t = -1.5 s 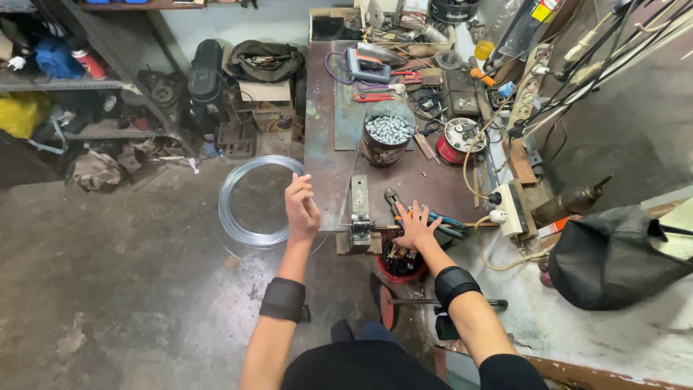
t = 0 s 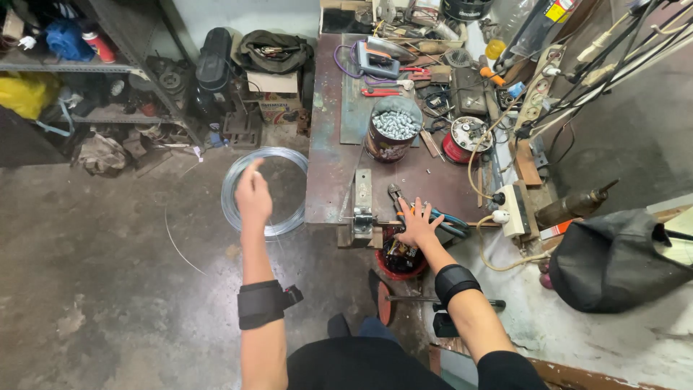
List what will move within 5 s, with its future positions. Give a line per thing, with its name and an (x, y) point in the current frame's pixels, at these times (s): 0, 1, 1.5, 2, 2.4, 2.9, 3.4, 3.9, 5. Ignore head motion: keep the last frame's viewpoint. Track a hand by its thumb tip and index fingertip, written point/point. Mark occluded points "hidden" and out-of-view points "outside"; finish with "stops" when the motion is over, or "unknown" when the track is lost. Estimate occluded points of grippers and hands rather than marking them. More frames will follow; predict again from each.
metal crank handle of winding jig: (387, 223) (387, 223) (379, 222) (378, 220) (378, 211) (378, 214) (378, 210) (377, 218) (381, 243)
long thin strand of steel wire: (206, 274) (342, 284) (344, 292) (352, 290) (354, 292) (350, 294) (352, 294) (301, 292) (292, 299)
left hand: (256, 174)/(260, 159) (348, 223)/(343, 220) (352, 229)/(354, 222) (356, 232)/(357, 221) (357, 230)/(356, 218) (356, 231)/(356, 220) (355, 231)/(356, 219) (353, 230)/(350, 217) (353, 229)/(355, 220)
right hand: (396, 240)/(400, 198) (390, 236)/(400, 200) (374, 213)/(375, 218) (380, 216)/(377, 216) (379, 215)/(377, 211) (381, 216)/(378, 210) (385, 203)/(386, 197) (378, 231)/(377, 214) (388, 251)/(383, 243)

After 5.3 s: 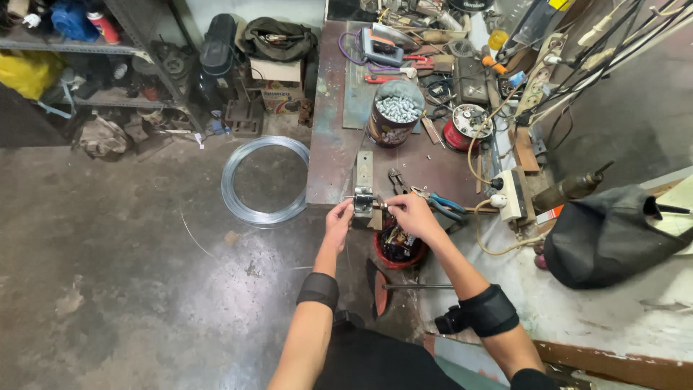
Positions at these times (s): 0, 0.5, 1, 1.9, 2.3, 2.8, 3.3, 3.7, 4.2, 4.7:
metal crank handle of winding jig: (380, 205) (380, 192) (378, 184) (374, 214) (378, 212) (377, 187) (373, 214) (379, 207) (377, 189) (375, 215)
right hand: (391, 209)/(386, 205) (389, 186)/(382, 181) (385, 172)/(380, 166) (377, 221)/(376, 217) (388, 223)/(384, 217) (386, 173)/(386, 168) (381, 222)/(376, 217) (392, 217)/(388, 211) (387, 176)/(383, 173) (383, 233)/(378, 228)

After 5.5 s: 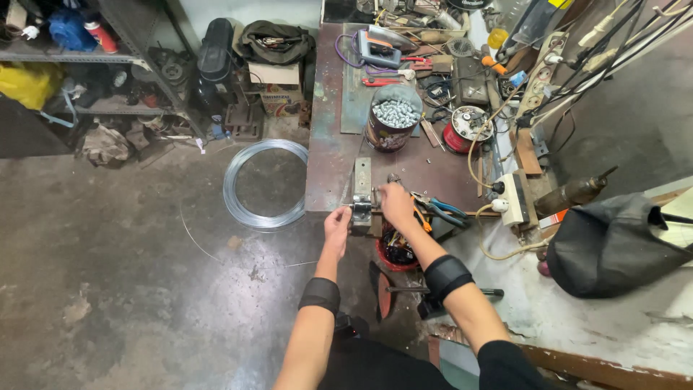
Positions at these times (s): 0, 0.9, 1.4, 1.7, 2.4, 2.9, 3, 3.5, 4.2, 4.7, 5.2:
metal crank handle of winding jig: (376, 198) (377, 193) (378, 224) (380, 199) (376, 222) (376, 193) (375, 195) (379, 221) (377, 211) (380, 202) (375, 207)
right hand: (383, 192)/(380, 187) (390, 180)/(386, 176) (390, 241)/(384, 234) (395, 190)/(392, 184) (385, 241)/(382, 234) (387, 178)/(387, 176) (385, 184)/(384, 182) (391, 238)/(385, 230) (383, 213)/(380, 208) (392, 198)/(383, 191) (382, 204)/(379, 202)

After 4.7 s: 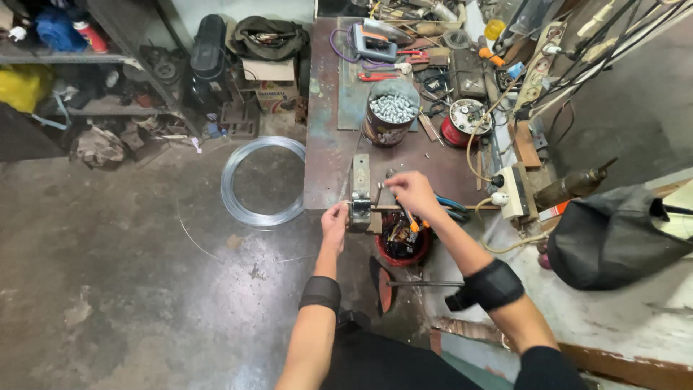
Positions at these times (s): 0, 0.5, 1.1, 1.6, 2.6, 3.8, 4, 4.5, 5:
metal crank handle of winding jig: (379, 195) (374, 200) (378, 205) (375, 192) (378, 188) (380, 211) (378, 199) (372, 199) (376, 217)
long thin strand of steel wire: (289, 260) (286, 257) (285, 258) (280, 259) (219, 257) stops
right hand: (391, 190)/(383, 184) (381, 197)/(378, 195) (391, 210)/(383, 202) (383, 182)/(380, 180) (389, 179)/(384, 174) (391, 220)/(387, 216) (390, 194)/(385, 189) (378, 191)/(376, 189) (388, 229)/(384, 222)

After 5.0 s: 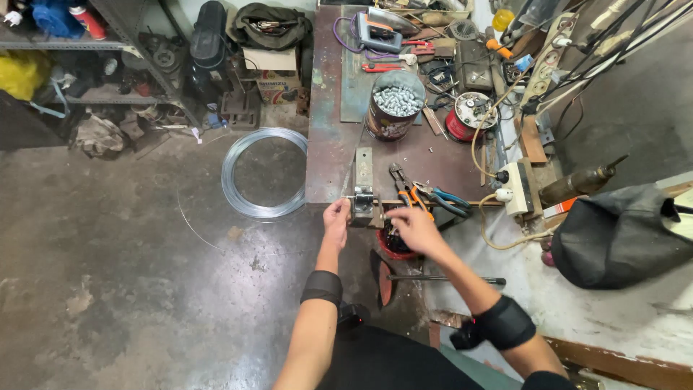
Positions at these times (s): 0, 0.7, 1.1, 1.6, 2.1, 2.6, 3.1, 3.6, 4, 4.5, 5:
metal crank handle of winding jig: (381, 211) (378, 200) (378, 211) (377, 186) (376, 214) (379, 182) (375, 211) (380, 184) (376, 198) (380, 198) (374, 193)
right hand: (393, 223)/(389, 216) (385, 200)/(381, 197) (392, 227)/(387, 220) (386, 171)/(385, 169) (386, 229)/(384, 225) (393, 165)/(391, 162) (384, 222)/(382, 219) (397, 173)/(393, 167) (388, 198)/(383, 197) (395, 199)/(393, 193) (385, 188)/(381, 185)

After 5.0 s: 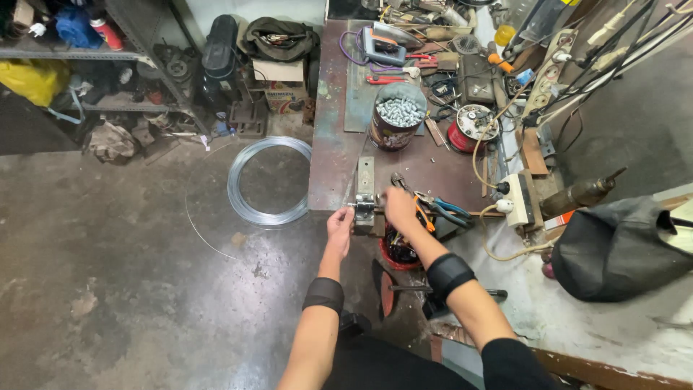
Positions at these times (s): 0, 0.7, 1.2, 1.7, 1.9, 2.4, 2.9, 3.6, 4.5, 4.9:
metal crank handle of winding jig: (378, 202) (382, 205) (378, 204) (381, 219) (382, 201) (379, 202) (380, 222) (378, 202) (383, 204) (380, 192)
long thin strand of steel wire: (220, 252) (211, 253) (209, 251) (209, 250) (206, 249) (205, 246) (204, 245) (201, 241) (202, 238) (197, 230)
right hand: (389, 197)/(385, 194) (397, 205)/(393, 200) (383, 200)/(383, 200) (392, 230)/(390, 226) (396, 196)/(395, 192) (386, 198)/(384, 196) (390, 236)/(387, 230) (385, 196)/(386, 193) (394, 200)/(394, 195) (389, 178)/(389, 173)

